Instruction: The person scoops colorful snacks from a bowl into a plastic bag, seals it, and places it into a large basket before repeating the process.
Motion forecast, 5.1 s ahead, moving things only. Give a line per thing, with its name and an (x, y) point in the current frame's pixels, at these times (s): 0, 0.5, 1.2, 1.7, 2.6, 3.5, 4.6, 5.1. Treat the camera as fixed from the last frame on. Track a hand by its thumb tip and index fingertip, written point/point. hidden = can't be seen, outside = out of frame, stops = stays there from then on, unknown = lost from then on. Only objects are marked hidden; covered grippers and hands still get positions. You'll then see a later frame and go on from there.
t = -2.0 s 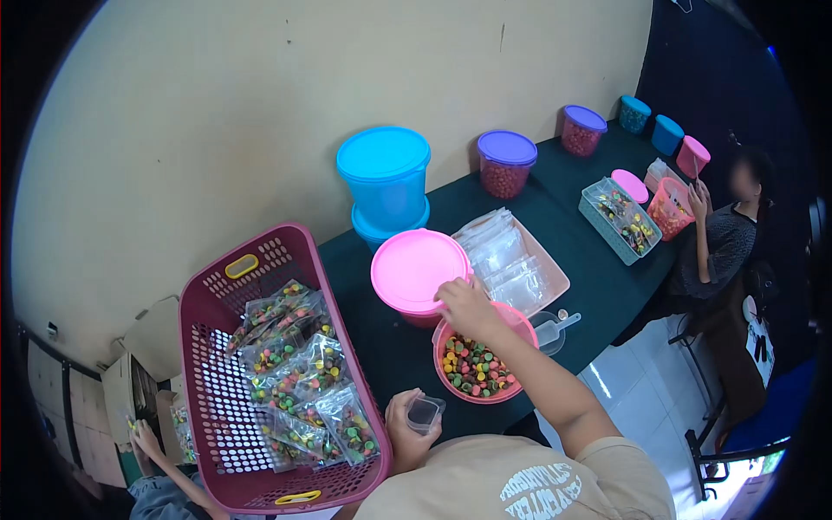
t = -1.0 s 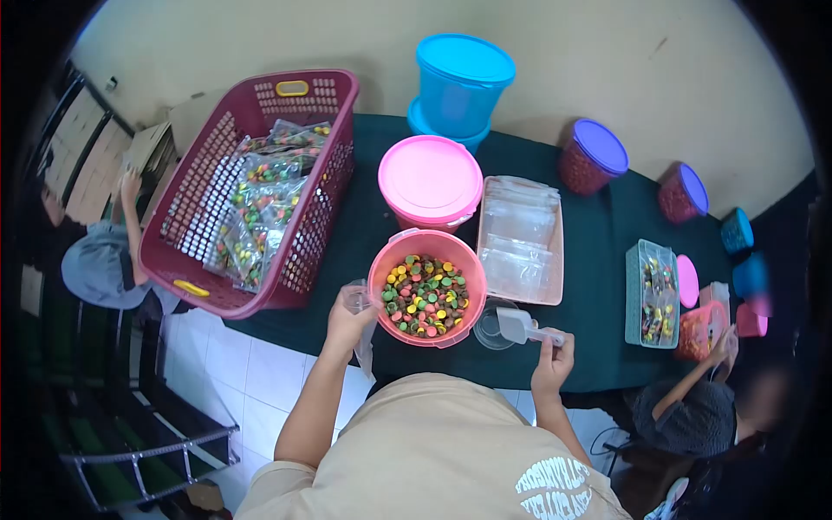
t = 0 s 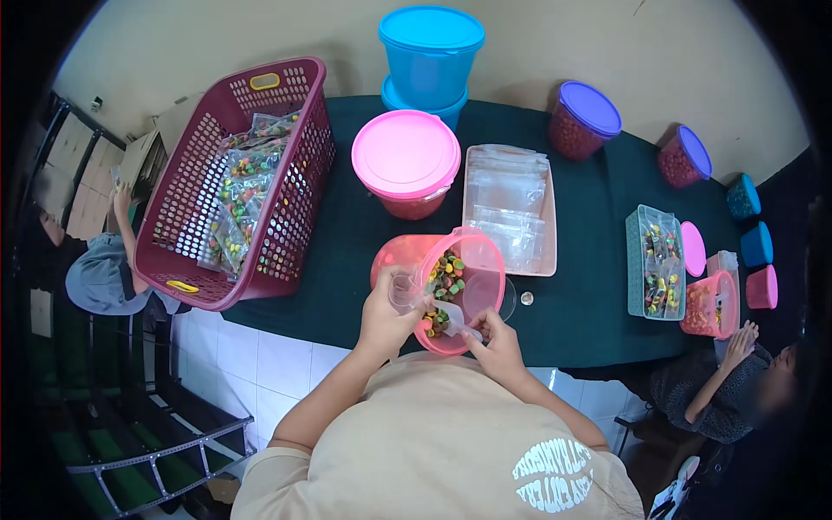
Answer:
pink snack bowl: (442, 286) (432, 283) (401, 275) stops
clear plastic scoop: (452, 321) (436, 294) (450, 275) (408, 284) (375, 346) (392, 286) (426, 293) (417, 324)
clear zip bag: (403, 294) (376, 304) (338, 290) (361, 292) (378, 359) (328, 308) (348, 311) (364, 326)
left hand: (431, 302)/(411, 278) (403, 308)/(385, 283) (365, 300)/(325, 268) (380, 312)/(368, 266) (382, 375)/(446, 314) (349, 312)/(344, 284) (373, 329)/(363, 282) (390, 350)/(383, 300)
right hand: (465, 334)/(474, 326) (473, 300)/(475, 297) (494, 282)/(497, 280) (460, 271)/(468, 267) (423, 351)/(389, 338) (417, 303)/(411, 294) (481, 285)/(470, 285) (478, 352)/(468, 350)

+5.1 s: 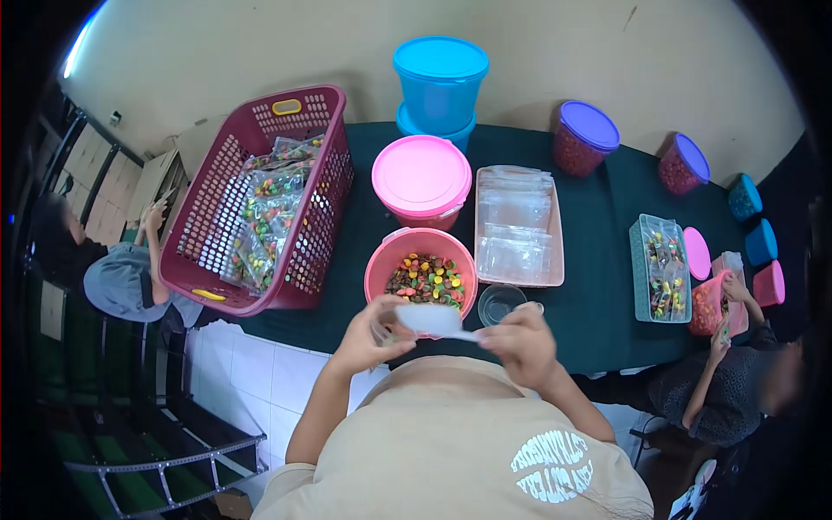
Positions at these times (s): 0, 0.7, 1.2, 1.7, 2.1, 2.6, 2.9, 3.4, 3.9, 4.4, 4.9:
round pink lid: (421, 174) (421, 174) (421, 174) (414, 243) (422, 278) stops
clear plastic scoop: (437, 322) (512, 313) stops
clear zip bag: (387, 328) (379, 330) (338, 335) (301, 311) (319, 300) (331, 314) (374, 348) (475, 367) (479, 367) (476, 351) (519, 339)
left hand: (412, 349)/(405, 305) (364, 304)/(361, 283) (331, 330)/(318, 293) (316, 324)/(310, 281) (334, 321)/(328, 278) (332, 330)/(345, 301) (372, 345)/(373, 334) (472, 364)/(466, 357) (472, 358)/(468, 354) (460, 337)/(454, 337) (466, 323)/(452, 314)
right hand: (493, 346)/(484, 342) (538, 319)/(539, 317) (445, 252)/(447, 225) (408, 298)/(415, 287) (408, 341)/(417, 330) (401, 334)/(408, 322) (391, 358)/(396, 339) (479, 362)/(484, 356) (482, 355)/(485, 351) (499, 334)/(503, 329) (537, 329)/(546, 324)

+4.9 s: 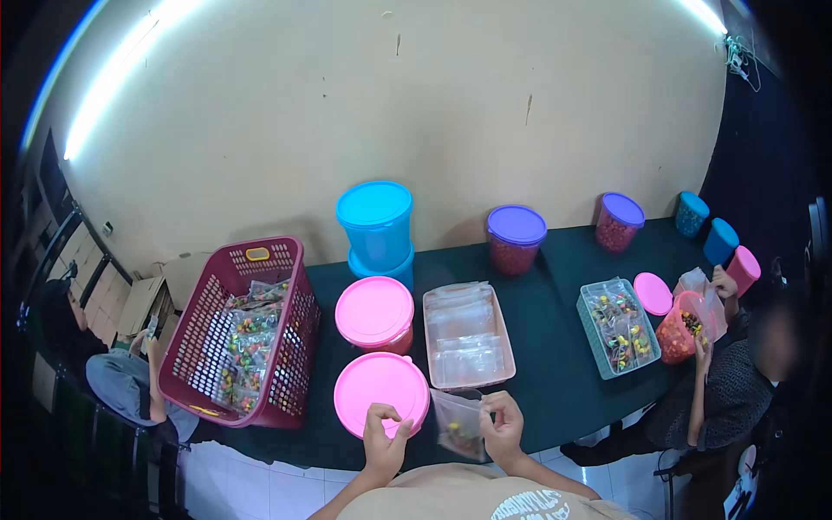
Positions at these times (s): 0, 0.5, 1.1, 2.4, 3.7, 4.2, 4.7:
clear zip bag: (459, 425) (447, 426) (385, 422) (240, 365) (246, 383) stops
left hand: (412, 420)/(399, 415) (438, 431)/(438, 425) (362, 411)/(361, 415) (213, 380)/(219, 382) (212, 381)/(192, 351) (215, 382)/(205, 359) (410, 402)/(411, 391)
right hand: (476, 415)/(483, 409) (446, 432)/(454, 418) (452, 431)/(463, 417) (226, 377)/(236, 377) (217, 385)/(232, 348) (332, 422)/(332, 407) (486, 383)/(495, 365)

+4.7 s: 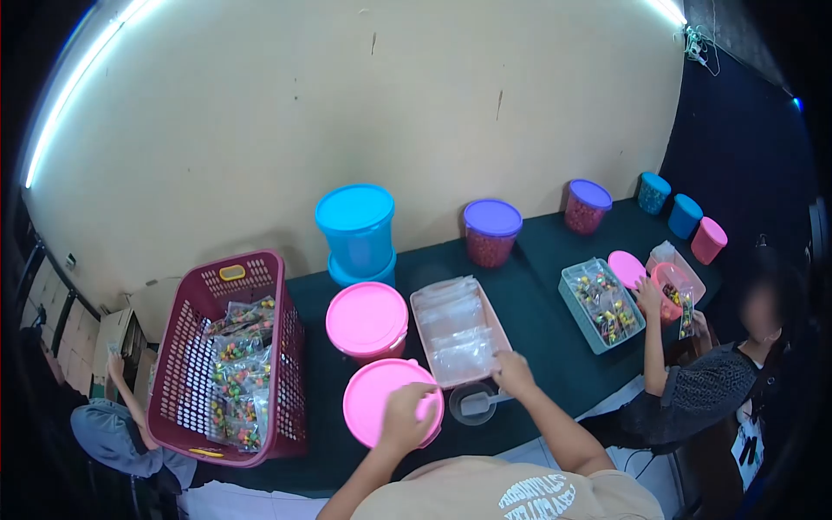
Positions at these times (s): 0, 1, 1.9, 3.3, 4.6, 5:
clear zip bag: hidden (463, 351) (483, 356) (486, 400) (351, 473) (356, 480)
left hand: (434, 404)/(433, 393) (476, 378)/(464, 366) (476, 351)/(480, 353) (496, 432)/(496, 371) (365, 482)/(349, 442) (366, 489)/(361, 447)
right hand: (490, 373)/(496, 355) (472, 373)/(479, 346) (493, 389)/(497, 379) (487, 411)/(480, 404) (366, 481)/(368, 475) (352, 488)/(358, 462)

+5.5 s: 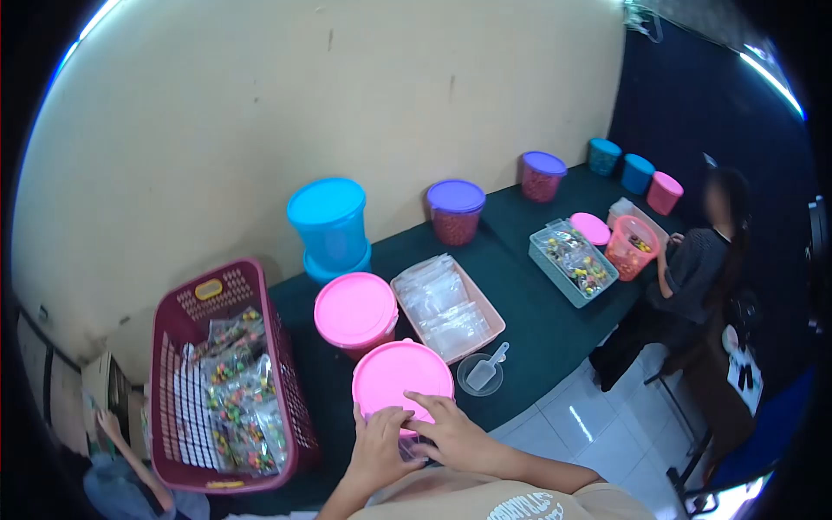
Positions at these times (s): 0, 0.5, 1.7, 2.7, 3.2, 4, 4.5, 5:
pink snack bowl: (403, 394) (403, 394) (403, 394) (416, 389) (432, 389) (446, 383) (439, 384) (403, 377)
round pink lid: (403, 386) (405, 387) (359, 309) stops
clear plastic scoop: (486, 370) (486, 370) (486, 370) (484, 352) (427, 362) (468, 393) (463, 395) (433, 393)
clear zip bag: (412, 448) (410, 410) (351, 441) (376, 427) (399, 425) (417, 420) (410, 424) (380, 425)
left hand: (425, 459)/(408, 415) (427, 411)/(404, 392) (359, 429)/(340, 420) (380, 407)/(362, 400) (411, 410)/(387, 401) (425, 396)/(399, 393) (415, 401)/(392, 395) (376, 400)/(359, 392)
right hand: (417, 450)/(407, 427) (457, 410)/(440, 394) (383, 342)/(382, 333) (497, 343)/(498, 337) (447, 369)/(442, 363) (484, 389)/(482, 380) (478, 383)/(480, 378) (458, 391)/(456, 386)

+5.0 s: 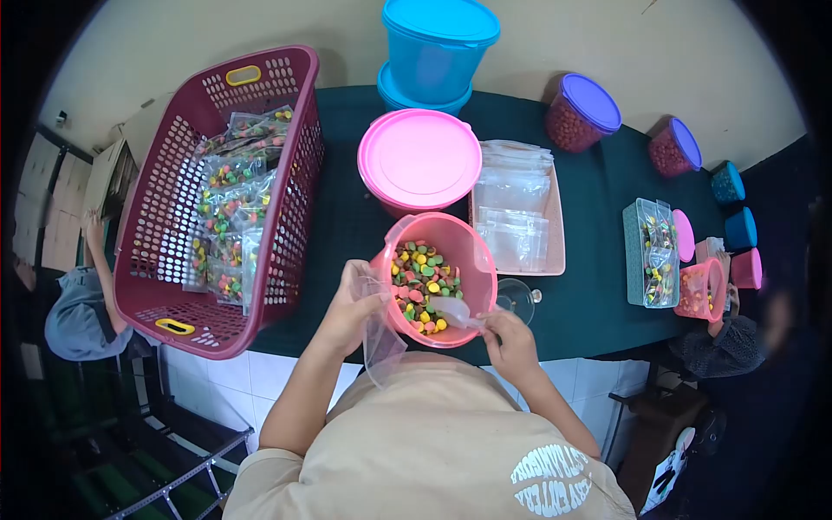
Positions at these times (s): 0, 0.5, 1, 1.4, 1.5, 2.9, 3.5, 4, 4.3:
pink snack bowl: (435, 279) (436, 297) (436, 298) (436, 298) (436, 298) (432, 298) (433, 297) (448, 300) (460, 303)
clear plastic scoop: (456, 313) (422, 295) (463, 295) (482, 320) (482, 323) (422, 336) (411, 322) (449, 309) (451, 327)
clear zip bag: (377, 330) (370, 307) (364, 321) (424, 337) (431, 337) (374, 301) (363, 311) (390, 310) (408, 312)
left hand: (388, 297)/(372, 272) (397, 304)/(384, 269) (389, 325)/(365, 293) (441, 347)/(422, 296) (451, 349)/(434, 297) (388, 320)/(374, 275) (389, 323)/(371, 283) (416, 335)/(404, 278) (436, 337)/(420, 280)
right hand: (485, 329)/(487, 324) (459, 295)/(466, 294) (512, 290)/(516, 288) (533, 287)/(539, 281) (529, 292)/(536, 284) (446, 349)/(443, 341) (437, 330)/(437, 322) (463, 337)/(461, 326) (470, 351)/(468, 340)

